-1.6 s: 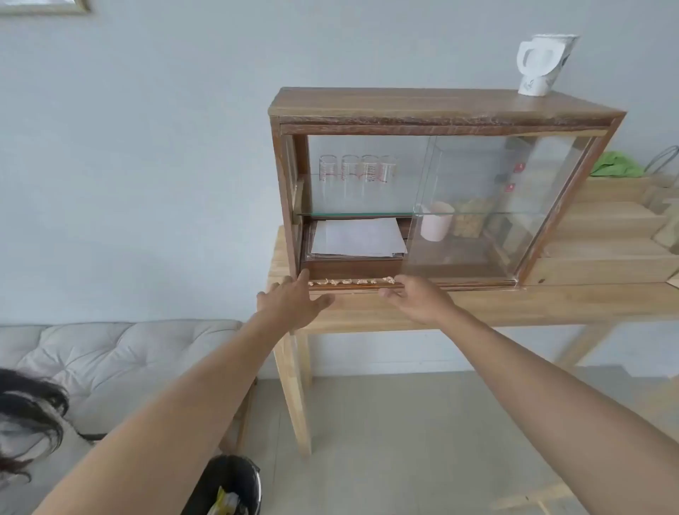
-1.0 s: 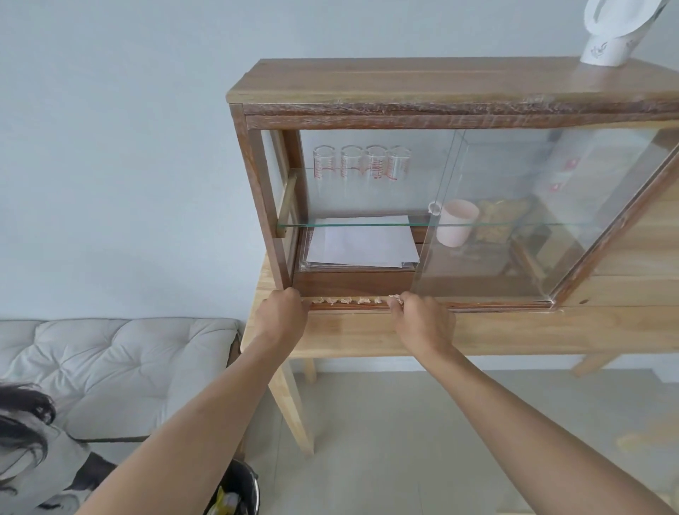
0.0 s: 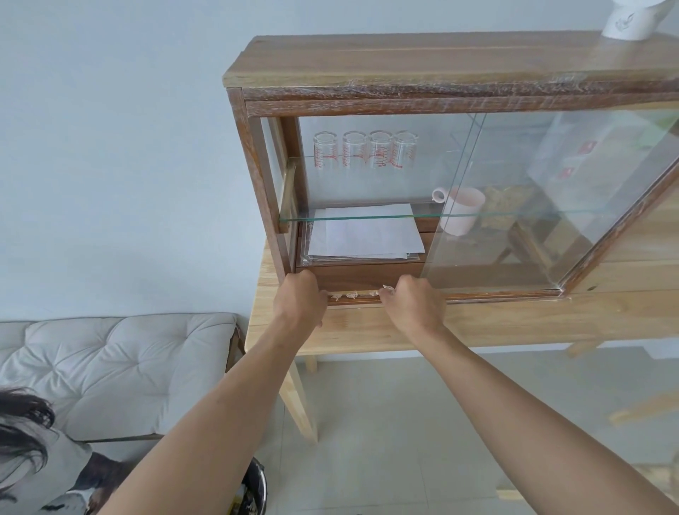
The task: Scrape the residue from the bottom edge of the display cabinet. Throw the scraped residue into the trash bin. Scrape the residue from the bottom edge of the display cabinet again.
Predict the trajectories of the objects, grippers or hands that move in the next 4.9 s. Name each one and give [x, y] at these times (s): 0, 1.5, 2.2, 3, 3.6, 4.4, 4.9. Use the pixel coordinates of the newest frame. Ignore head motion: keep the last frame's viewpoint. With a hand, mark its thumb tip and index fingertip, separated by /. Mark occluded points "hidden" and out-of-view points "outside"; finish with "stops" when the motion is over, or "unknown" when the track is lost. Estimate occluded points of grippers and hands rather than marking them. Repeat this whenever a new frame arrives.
clump of pale residue crumbs: [326, 294] [190, 497] outside hidden hidden hidden hidden
clump of pale residue crumbs: [386, 289] [211, 469] hidden hidden hidden hidden hidden
small bits of pale residue: [367, 293] [367, 293] [367, 293] [367, 293] [366, 293] [351, 303] [234, 398]
left hand: [317, 290]/[311, 303] [189, 502]/[195, 511] [192, 508]/[182, 494] [233, 342]/[225, 323] [341, 297]/[328, 305] [304, 312]/[307, 325] [199, 404]/[200, 422]
right hand: [387, 287]/[400, 298] [216, 465]/[217, 471] [217, 487]/[226, 470] [267, 345]/[270, 339] [375, 292]/[378, 297] [353, 305]/[351, 314] [232, 401]/[235, 411]

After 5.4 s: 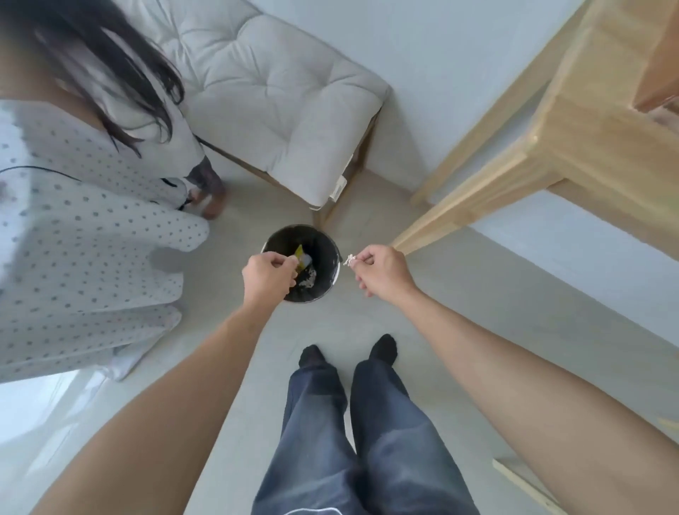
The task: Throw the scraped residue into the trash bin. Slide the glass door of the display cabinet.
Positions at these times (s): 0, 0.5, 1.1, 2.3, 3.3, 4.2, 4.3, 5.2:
small bits of pale residue: [349, 260] [310, 261] hidden hidden hidden hidden hidden hidden
left hand: [289, 260]/[293, 270] [287, 264]/[289, 261] [289, 252]/[287, 241] outside outside outside outside unknown
right hand: [356, 264]/[356, 271] [319, 264]/[317, 269] [339, 260]/[338, 253] unknown

